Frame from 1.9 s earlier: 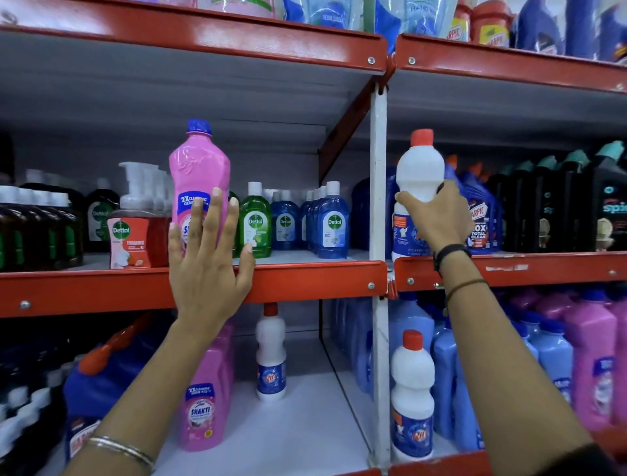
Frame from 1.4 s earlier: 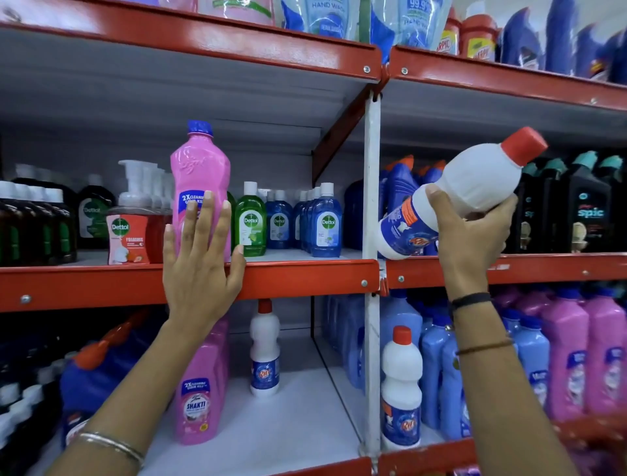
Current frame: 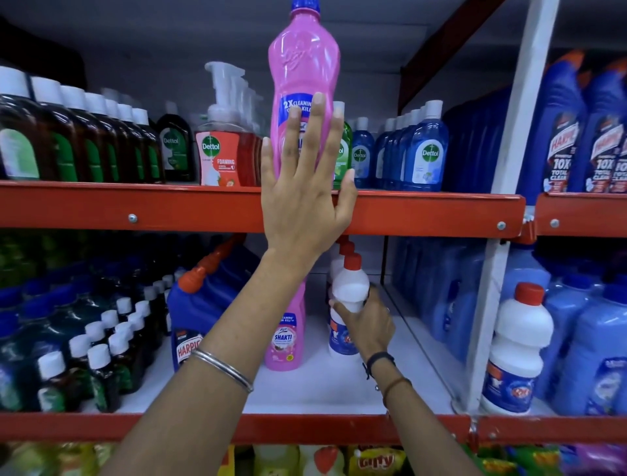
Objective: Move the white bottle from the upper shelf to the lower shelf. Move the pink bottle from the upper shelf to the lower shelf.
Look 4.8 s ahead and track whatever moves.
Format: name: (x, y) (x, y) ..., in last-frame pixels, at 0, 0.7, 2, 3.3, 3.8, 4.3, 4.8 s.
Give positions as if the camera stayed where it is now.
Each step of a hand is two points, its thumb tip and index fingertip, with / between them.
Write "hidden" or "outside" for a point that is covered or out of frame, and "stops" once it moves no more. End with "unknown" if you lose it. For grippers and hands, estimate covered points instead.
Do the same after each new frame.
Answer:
white bottle with red cap: (516, 349) (516, 349) (516, 332) (355, 338) stops
pink bottle with blue cap: (304, 90) (304, 90) (304, 90) (304, 90) (304, 90) (309, 97) (395, 80)
left hand: (344, 171)/(330, 109) (344, 171)/(333, 112) (342, 169)/(333, 108) (343, 173)/(332, 113) (276, 180)/(255, 122) (239, 182)/(218, 125) (239, 179)/(219, 123)
right hand: (330, 300)/(361, 291) (389, 308)/(409, 292) (492, 317)/(538, 306) (341, 334)/(371, 316) (351, 188)/(381, 164) (263, 115)/(338, 101) (323, 84)/(406, 73)

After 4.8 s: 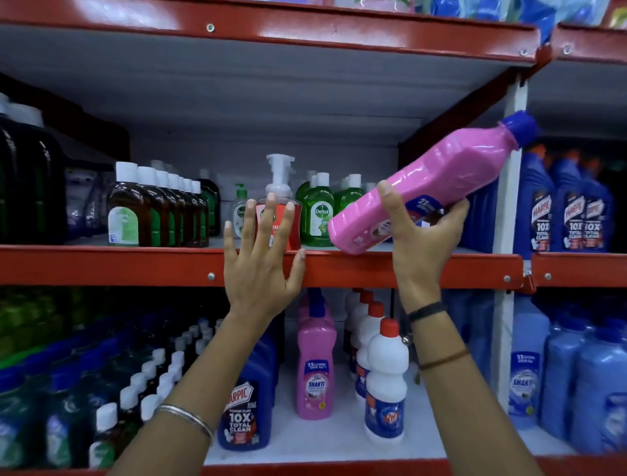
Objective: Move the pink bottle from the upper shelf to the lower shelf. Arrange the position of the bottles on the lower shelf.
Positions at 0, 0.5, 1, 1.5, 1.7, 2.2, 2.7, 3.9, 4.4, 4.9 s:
pink bottle with blue cap: (431, 184) (349, 347) (320, 385) (318, 384) stops
left hand: (302, 246)/(287, 203) (300, 247)/(286, 204) (300, 246)/(285, 205) (297, 249)/(286, 210) (311, 290)/(313, 253) (373, 381)/(379, 364) (380, 396)/(373, 372) (282, 399)/(299, 372) (237, 422)/(250, 385) (205, 404)/(220, 369)
right hand: (384, 188)/(435, 178) (307, 365)/(357, 341) (292, 391)/(341, 369) (288, 396)/(339, 374) (336, 414)/(358, 390) (457, 397)/(411, 382) (447, 390)/(402, 382) (369, 398)/(336, 385) (328, 428)/(310, 399) (284, 394)/(267, 379)

